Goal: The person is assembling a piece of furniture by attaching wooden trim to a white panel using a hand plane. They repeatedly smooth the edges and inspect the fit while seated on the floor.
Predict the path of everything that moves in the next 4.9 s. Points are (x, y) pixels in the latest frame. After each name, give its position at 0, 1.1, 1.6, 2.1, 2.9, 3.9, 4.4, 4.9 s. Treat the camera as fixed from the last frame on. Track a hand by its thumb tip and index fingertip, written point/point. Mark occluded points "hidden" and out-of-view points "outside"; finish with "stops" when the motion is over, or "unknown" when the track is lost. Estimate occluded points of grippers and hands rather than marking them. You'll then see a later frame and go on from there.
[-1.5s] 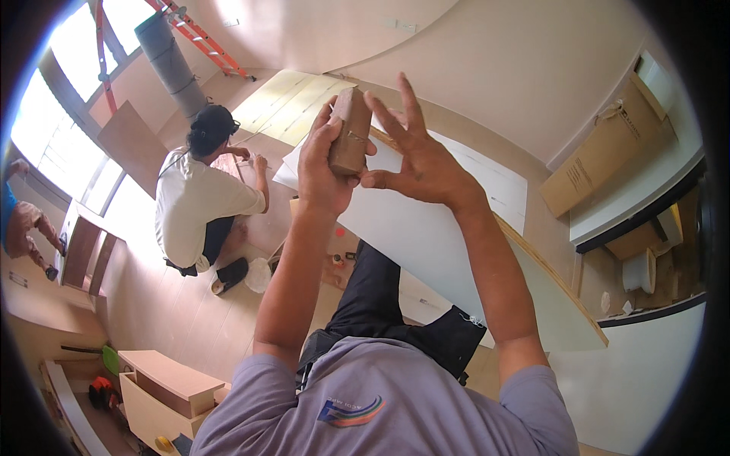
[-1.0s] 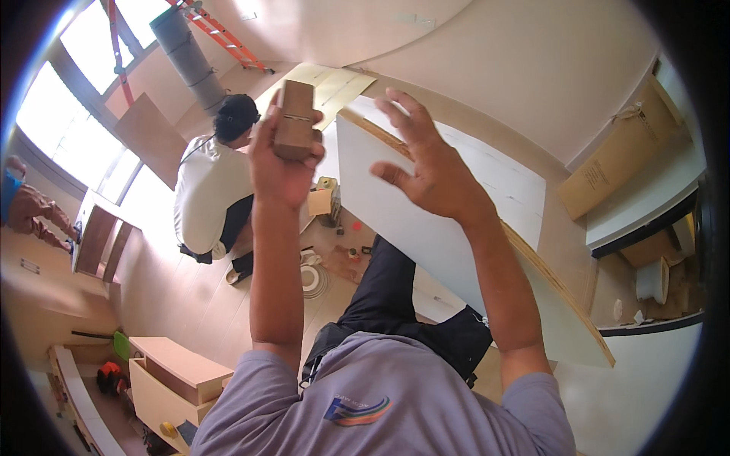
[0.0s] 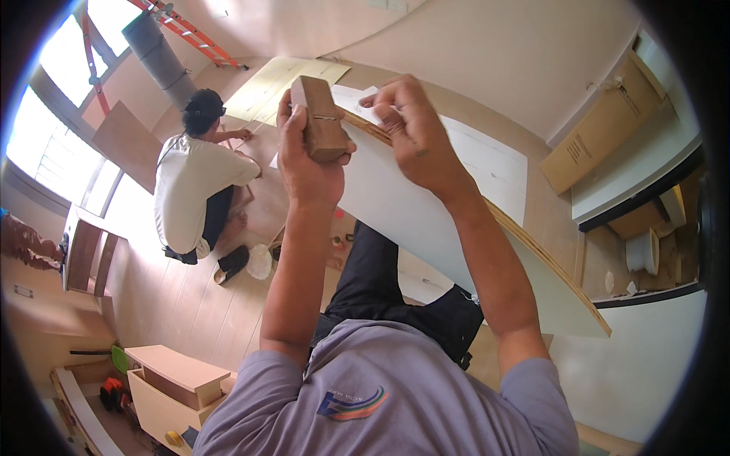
wooden hand plane: (321, 117) (342, 118) (352, 118) (334, 116) (351, 123) (265, 194) (272, 177) (303, 69)
white panel with wooden edge trim: (445, 228) (445, 228) (445, 228) (445, 228) (445, 228) (426, 210) (426, 206) (445, 195)
left hand: (294, 111)/(297, 88) (319, 110)/(318, 82) (333, 104)/(323, 83) (304, 111)/(325, 86) (325, 113)/(326, 91) (254, 211)/(259, 176) (258, 182)/(283, 164) (292, 80)/(295, 58)
right hand: (374, 107)/(382, 105) (365, 130)/(360, 111) (367, 116)/(372, 112) (364, 130)/(344, 112) (369, 123)/(371, 118) (389, 169)/(391, 127) (443, 199)/(455, 160) (467, 190)/(473, 146)

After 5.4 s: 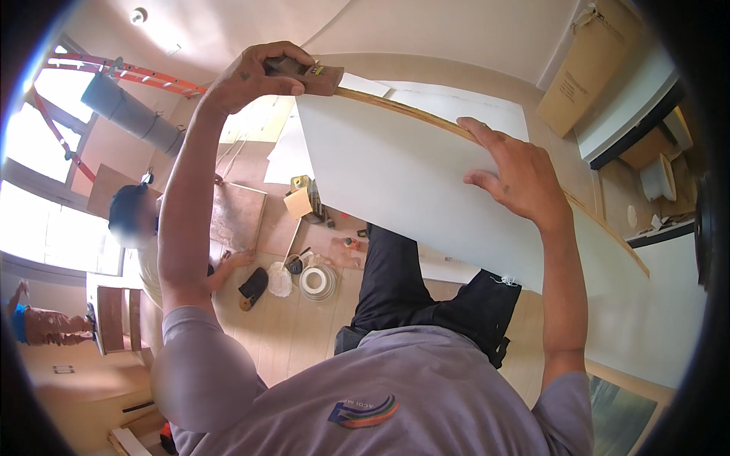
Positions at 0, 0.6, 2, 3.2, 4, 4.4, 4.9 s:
wooden hand plane: (306, 76) (305, 63) (285, 89) (261, 88) (273, 86) (437, 125) (262, 86)
white panel with wooden edge trim: (451, 192) (447, 192) (453, 200) (446, 201) (450, 201) (462, 208) (466, 208)
left hand: (300, 90)/(306, 66) (294, 82)/(307, 49) (278, 111)/(295, 75) (258, 105)/(279, 75) (268, 99)/(283, 75) (428, 149)/(450, 116) (254, 98)/(266, 72)
right hand: (472, 177)/(468, 122) (469, 178)/(479, 99) (517, 208)/(542, 187) (515, 210)/(540, 187) (513, 208)/(538, 186) (513, 213)/(534, 182) (513, 209)/(533, 174)

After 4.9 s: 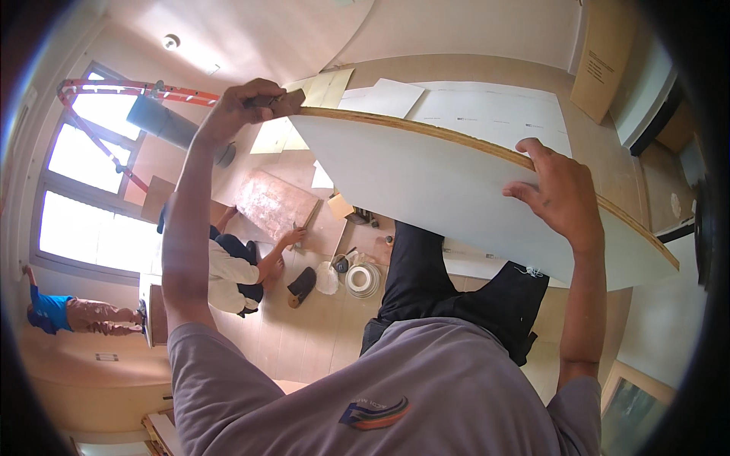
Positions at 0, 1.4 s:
wooden hand plane: (277, 104) (284, 164)
white panel with wooden edge trim: (468, 194) (417, 191)
left hand: (272, 114)/(280, 92) (267, 173)/(286, 150)
right hand: (510, 190)/(528, 152) (385, 164)/(352, 109)

